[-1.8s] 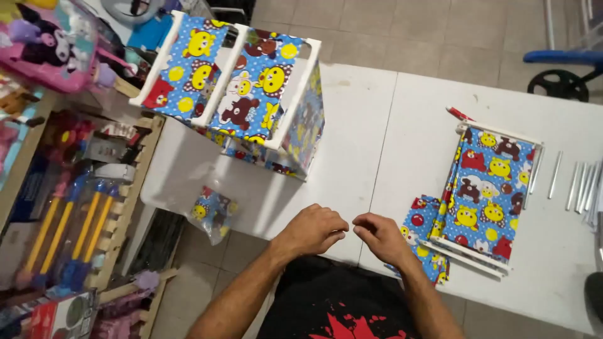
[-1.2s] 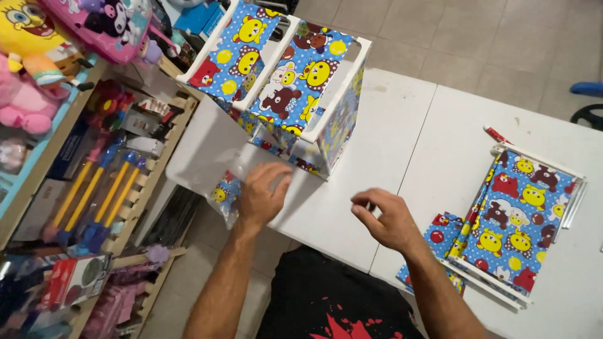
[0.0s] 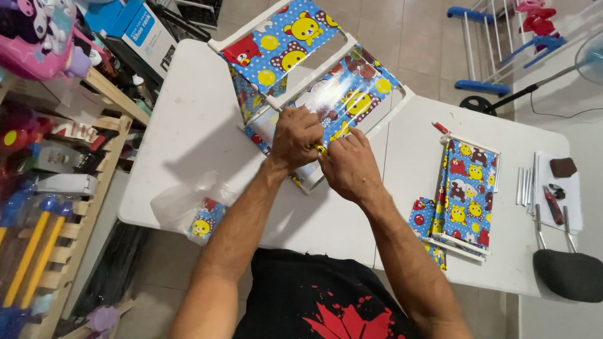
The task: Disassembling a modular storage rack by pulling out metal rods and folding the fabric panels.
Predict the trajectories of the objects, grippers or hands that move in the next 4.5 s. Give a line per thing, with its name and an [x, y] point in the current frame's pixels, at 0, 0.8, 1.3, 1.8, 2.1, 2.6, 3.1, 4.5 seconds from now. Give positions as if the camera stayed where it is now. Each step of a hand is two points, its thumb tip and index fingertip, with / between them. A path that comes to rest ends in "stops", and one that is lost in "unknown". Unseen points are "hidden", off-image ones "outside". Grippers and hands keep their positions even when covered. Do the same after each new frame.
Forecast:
cartoon-print fabric storage rack: [306, 89] [309, 84] [309, 84] [312, 85] [313, 85] [314, 85] [315, 86] [321, 85]
right hand: [319, 156]/[331, 158] [309, 157]/[316, 158] [310, 158]/[318, 158] [309, 158]/[317, 159] [309, 158]/[318, 158] [310, 159]/[318, 159] [310, 160]/[318, 159] [314, 171]/[328, 165]

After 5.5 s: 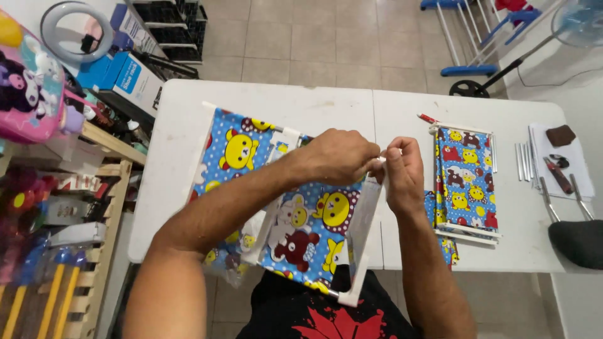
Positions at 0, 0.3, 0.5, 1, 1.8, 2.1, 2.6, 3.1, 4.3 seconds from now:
cartoon-print fabric storage rack: [278, 207] [290, 211] [288, 209] [280, 206] [288, 197] [324, 123] [321, 158] [313, 166] [343, 136]
fabric shelf panel with white plastic ends: [363, 226] [377, 239] [376, 238] [371, 231] [390, 221] [398, 148] [377, 181] [374, 194] [417, 189]
small cartoon-print fabric sleeve: hidden hidden hidden hidden [363, 134] [386, 84] [371, 124] [363, 127] [387, 129]
small cartoon-print fabric sleeve: [311, 231] [322, 238] [317, 239] [309, 237] [313, 226] [326, 197] [318, 228] [311, 251] [361, 238]
left hand: [377, 165]/[365, 169] [397, 176]/[386, 190] [391, 174]/[376, 187] [376, 161]/[357, 182] [364, 173]/[351, 172] [349, 175]/[343, 173] [327, 240]/[321, 237] [345, 186]/[344, 177] [388, 201]/[368, 192]
right hand: [393, 148]/[389, 146] [402, 162]/[390, 179] [397, 164]/[385, 193] [383, 158]/[375, 187] [380, 180]/[389, 183] [360, 181]/[369, 181] [347, 220]/[359, 202] [366, 204]/[375, 186] [365, 209]/[393, 205]

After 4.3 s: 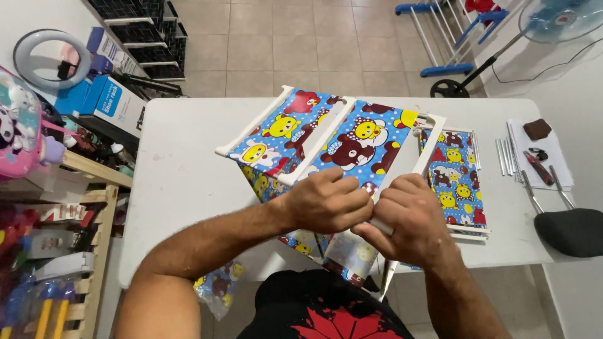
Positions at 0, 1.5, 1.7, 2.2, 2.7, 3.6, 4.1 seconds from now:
cartoon-print fabric storage rack: [325, 155] [282, 174] [284, 176] [274, 203] [309, 231] stops
fabric shelf panel with white plastic ends: [400, 202] [356, 206] [359, 205] [360, 234] [404, 239] [443, 220] [473, 202]
small cartoon-print fabric sleeve: [367, 146] [318, 173] [318, 178] [302, 224] [339, 251] [341, 240] [337, 237]
small cartoon-print fabric sleeve: [351, 256] hidden hidden hidden hidden [378, 214] [374, 218]
left hand: [374, 217]/[354, 208] [329, 245]/[313, 246] [334, 270]/[325, 261] [379, 181]/[369, 174] [402, 188]/[385, 196] [371, 169]/[357, 175] [361, 171]/[352, 174]
right hand: [352, 227]/[380, 220] [380, 191]/[388, 172] [372, 159]/[371, 164] [380, 176]/[374, 178] [393, 187]/[386, 199] [445, 229]/[433, 224] [483, 214]/[483, 209]

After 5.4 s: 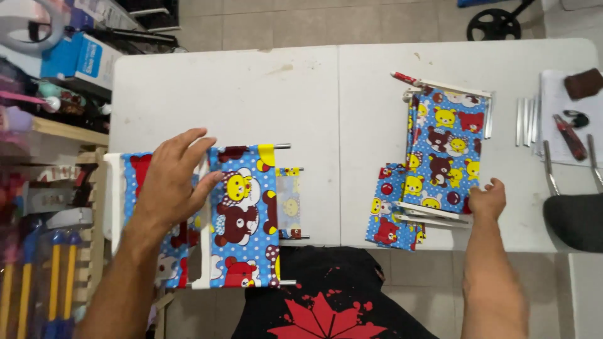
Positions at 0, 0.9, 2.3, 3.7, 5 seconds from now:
cartoon-print fabric storage rack: [203, 217] [203, 176] [220, 168] [197, 141] [225, 131]
small cartoon-print fabric sleeve: [243, 217] [248, 177] [278, 175] [343, 189] [389, 191]
small cartoon-print fabric sleeve: [290, 203] hidden hidden [202, 233] [240, 199]
left hand: [221, 174]/[214, 141] [170, 185]/[155, 156] [174, 165]/[166, 132] [147, 159]/[148, 149] [191, 193]/[186, 186]
right hand: [474, 188]/[493, 182] [278, 190]/[289, 211] [257, 186]/[263, 202] [320, 211]/[314, 201] [249, 190]/[259, 201]

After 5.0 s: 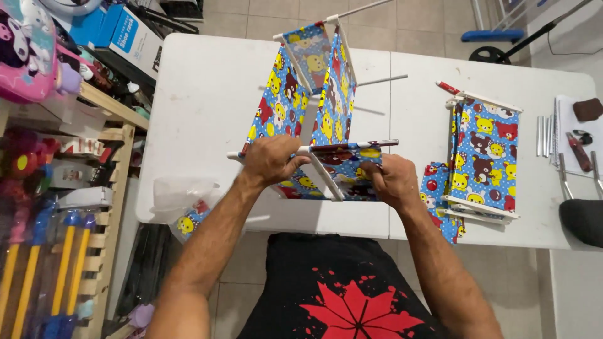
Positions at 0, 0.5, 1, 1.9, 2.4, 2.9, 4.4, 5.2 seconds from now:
cartoon-print fabric storage rack: [306, 113] [308, 128] [306, 122] [273, 117] [270, 113] stops
fabric shelf panel with white plastic ends: [488, 155] [488, 155] [488, 155] [488, 155] [488, 155] [488, 155] [503, 156] [498, 157]
small cartoon-print fabric sleeve: [351, 171] [372, 180] [456, 180] [402, 192] [406, 214] [440, 217] [444, 206] [439, 206]
stack of fabric shelf panels: [458, 155] [458, 155] [458, 155] [458, 155] [458, 155] [458, 155] [476, 149] [464, 148]
silver metal rod: [356, 145] [373, 141] [347, 132] [337, 178] stops
left hand: [312, 160]/[298, 154] [317, 150]/[302, 144] [300, 150]/[284, 139] [309, 186]/[304, 171] [398, 247]/[389, 225] [443, 206]/[436, 180] [445, 192]/[436, 175] [392, 223]/[387, 216]
right hand: [366, 161]/[369, 175] [390, 169]/[399, 184] [482, 173]/[483, 196] [421, 206]/[421, 204] [427, 227]/[433, 203] [443, 209]/[447, 206] [475, 214]/[460, 213] [439, 202]/[436, 204]

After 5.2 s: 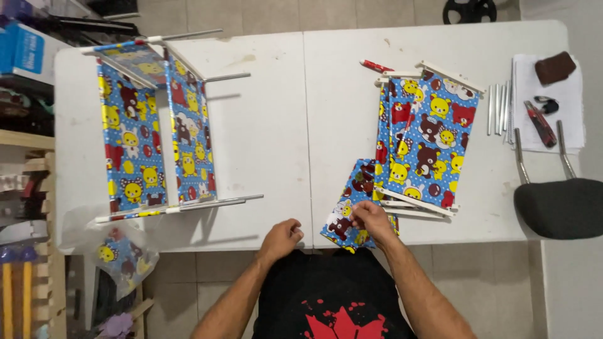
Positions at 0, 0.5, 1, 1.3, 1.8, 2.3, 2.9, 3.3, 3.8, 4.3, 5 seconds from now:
cartoon-print fabric storage rack: [155, 132] [155, 132] [155, 132] [157, 128] [152, 118] [168, 116] [161, 116] [158, 112] [156, 114] [137, 121] [124, 107]
small cartoon-print fabric sleeve: [353, 212] [328, 207] stops
silver metal rod: [219, 204] [219, 204] [219, 204] [218, 206] [225, 190] [230, 187] [235, 188] [223, 189] [218, 183] [243, 202] [155, 181]
left hand: [301, 235]/[300, 226] [270, 244]/[273, 232] [178, 210]/[176, 198] [195, 214]/[188, 205] [173, 204]/[162, 200] [183, 197]/[169, 193] [186, 195]/[166, 198] [181, 190]/[162, 189] [178, 191]/[166, 186] [140, 165]/[123, 159] [150, 218]/[144, 184]
right hand: [354, 207]/[353, 209] outside unknown

